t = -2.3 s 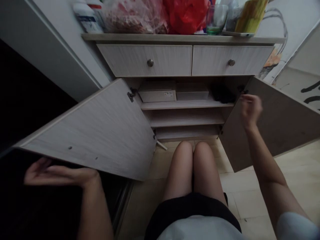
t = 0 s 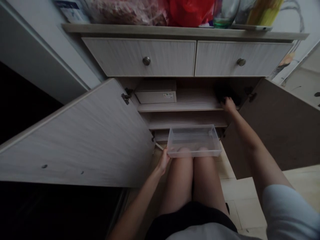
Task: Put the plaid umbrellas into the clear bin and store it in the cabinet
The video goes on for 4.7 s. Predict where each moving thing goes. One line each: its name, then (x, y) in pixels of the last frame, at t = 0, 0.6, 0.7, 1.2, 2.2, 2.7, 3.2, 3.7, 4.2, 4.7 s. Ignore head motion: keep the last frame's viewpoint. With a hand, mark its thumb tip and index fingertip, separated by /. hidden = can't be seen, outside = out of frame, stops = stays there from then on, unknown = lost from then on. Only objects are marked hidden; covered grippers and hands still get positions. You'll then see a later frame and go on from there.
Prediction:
blue plaid folded umbrella: (222, 95) (211, 97) (210, 97) (201, 114) (192, 134) (192, 131) (192, 132) (191, 133) (192, 133) (192, 130)
navy folded umbrella: (230, 94) (230, 94) (230, 94) (230, 94) (230, 94) (223, 97) (215, 101) (194, 139) (193, 141) (193, 138)
dark plaid folded umbrella: (237, 96) (237, 96) (237, 96) (237, 96) (237, 96) (237, 96) (237, 96) (237, 96) (237, 96) (229, 93)
right hand: (221, 102)/(223, 99) (215, 105)/(219, 98) (214, 104)/(219, 97) (218, 120)/(212, 112) (213, 114)/(210, 111) unknown

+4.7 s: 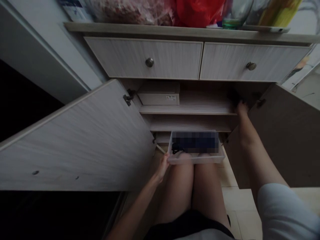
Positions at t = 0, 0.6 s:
dark plaid folded umbrella: (235, 98) (216, 113)
right hand: (230, 104)/(238, 102) (228, 120)/(232, 117)

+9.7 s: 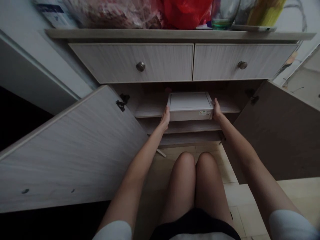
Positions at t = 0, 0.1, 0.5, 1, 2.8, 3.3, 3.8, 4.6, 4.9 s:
white box with label: hidden (190, 105) (189, 105) (189, 98) (189, 94) (189, 94) (189, 94) hidden hidden
light wood cabinet door: (80, 152) (80, 152) (80, 152) (80, 152) (80, 152) (99, 147) (117, 143) (155, 123) (156, 120)
light wood cabinet door: (278, 133) (278, 133) (278, 133) (278, 133) (278, 133) hidden hidden (230, 121) (227, 119)

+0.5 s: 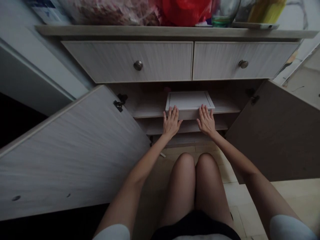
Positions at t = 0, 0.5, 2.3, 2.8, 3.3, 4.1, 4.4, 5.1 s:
white box with label: (189, 105) (189, 97) (188, 93) (188, 93) (188, 93) hidden hidden hidden
light wood cabinet door: (78, 155) (78, 155) (78, 155) (96, 149) (114, 144) (154, 123) (155, 121) (153, 117)
light wood cabinet door: (278, 133) (278, 133) (278, 133) hidden hidden (231, 122) (227, 119) (225, 115)
left hand: (183, 119)/(178, 108) (182, 108)/(178, 97) unknown
right hand: (197, 120)/(199, 108) (196, 107)/(197, 97) unknown

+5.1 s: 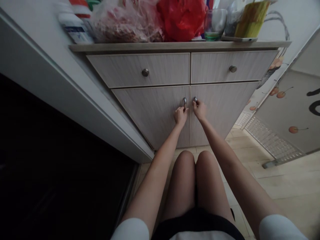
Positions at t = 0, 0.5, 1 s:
left hand: (187, 109)/(187, 111) (187, 111)/(184, 108) (175, 122)/(177, 114)
right hand: (193, 101)/(193, 103) (195, 104)/(198, 102) (206, 121)/(205, 107)

